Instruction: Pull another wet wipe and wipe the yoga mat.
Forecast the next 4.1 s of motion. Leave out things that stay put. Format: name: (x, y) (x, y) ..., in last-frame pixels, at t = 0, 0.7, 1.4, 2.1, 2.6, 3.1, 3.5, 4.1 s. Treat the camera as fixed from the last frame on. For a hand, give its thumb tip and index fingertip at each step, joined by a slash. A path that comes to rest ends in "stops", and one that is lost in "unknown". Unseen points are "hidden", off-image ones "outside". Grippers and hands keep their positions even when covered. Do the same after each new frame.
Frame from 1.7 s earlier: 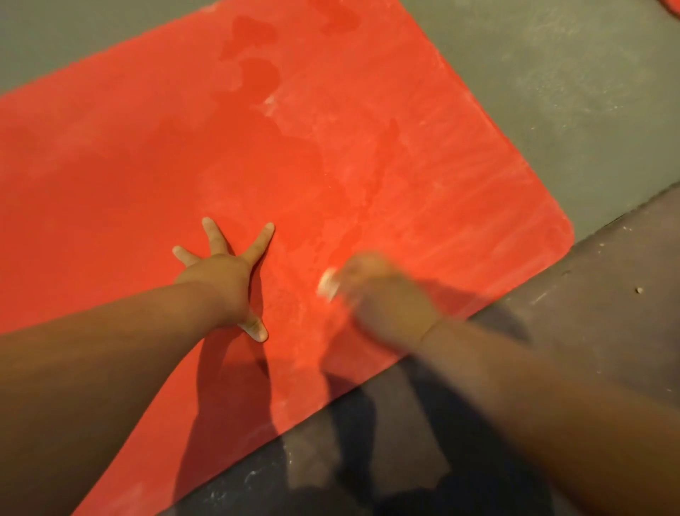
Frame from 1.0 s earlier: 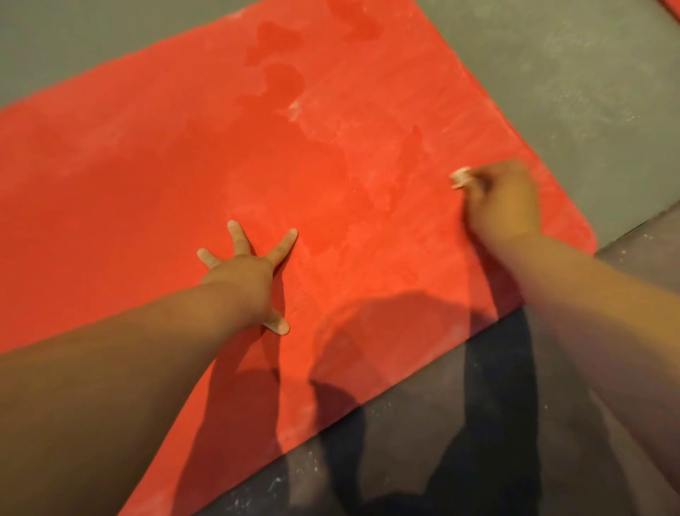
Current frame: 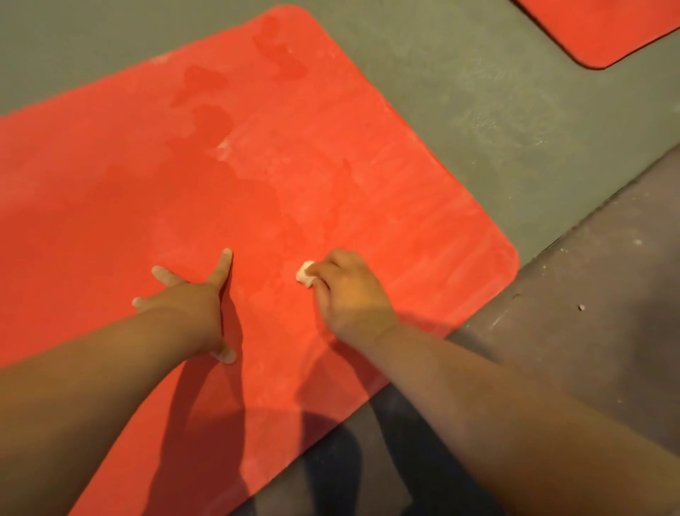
crumpled white wet wipe: (306, 273) (299, 277) (329, 188) (269, 250) (283, 227) (327, 212) (312, 119) (342, 130)
left hand: (242, 356)/(227, 239) (233, 360)/(223, 240) (182, 319)/(188, 222) (151, 320)/(199, 213) (151, 323)/(200, 211) (262, 284)/(240, 193) (288, 266)/(259, 173) (283, 271)/(262, 167)
right hand: (319, 284)/(306, 278) (321, 283)/(305, 280) (341, 192)/(337, 190) (282, 255)/(275, 259) (296, 230)/(288, 236) (345, 215)/(333, 216) (325, 119)/(316, 123) (358, 133)/(348, 131)

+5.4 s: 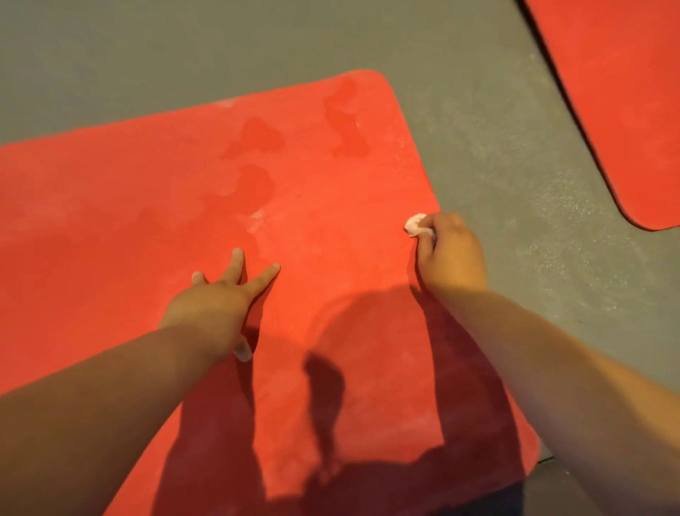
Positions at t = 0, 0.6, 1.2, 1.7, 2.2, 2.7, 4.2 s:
crumpled white wet wipe: (418, 226) (251, 271) (246, 207) (249, 208) (262, 212) (379, 191) (340, 182)
left hand: (242, 357)/(278, 258) (214, 342)/(191, 241) (210, 340)/(191, 236) (211, 339)/(192, 233) (210, 341)/(194, 234) (278, 324)/(265, 228) (191, 275)/(198, 192)
right hand: (429, 233)/(417, 231) (252, 267)/(252, 264) (246, 201)/(247, 202) (250, 205)/(250, 205) (274, 207)/(263, 209) (389, 194)/(382, 191) (348, 189)/(341, 184)

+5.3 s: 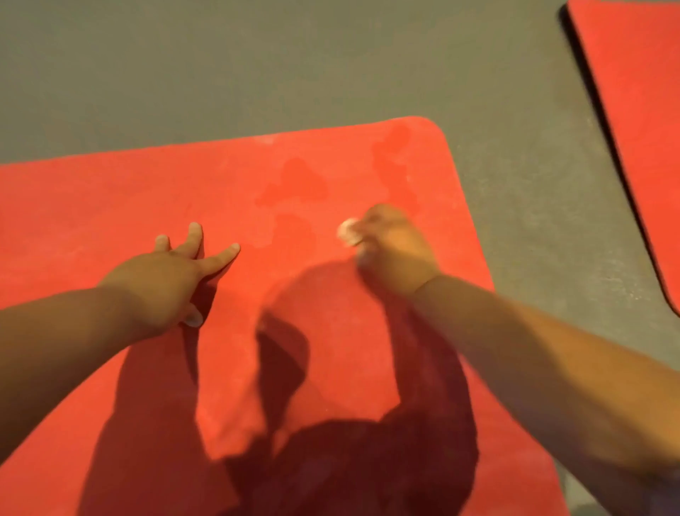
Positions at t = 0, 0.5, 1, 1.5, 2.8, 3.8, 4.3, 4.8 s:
crumpled white wet wipe: (350, 231) (310, 219) (295, 187) (276, 160) (282, 148) (83, 234) (153, 257) (256, 311)
left hand: (191, 317)/(231, 235) (186, 316)/(233, 233) (193, 322)/(196, 220) (198, 325)/(177, 215) (202, 318)/(178, 216) (68, 239)/(68, 245) (142, 261)/(150, 253) (229, 315)/(245, 313)
right hand: (371, 247)/(352, 237) (325, 230)/(318, 224) (314, 197)/(303, 191) (290, 159)/(285, 158) (298, 156)/(289, 154) (290, 242)/(281, 216) (290, 254)/(275, 223) (289, 258)/(275, 232)

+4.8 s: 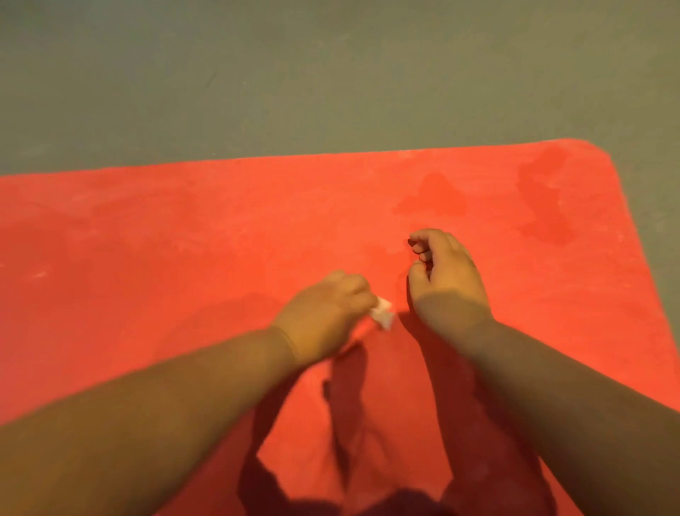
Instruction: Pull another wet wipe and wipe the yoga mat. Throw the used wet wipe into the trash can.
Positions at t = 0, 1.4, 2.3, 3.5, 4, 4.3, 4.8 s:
crumpled white wet wipe: (381, 313) hidden hidden outside outside outside outside

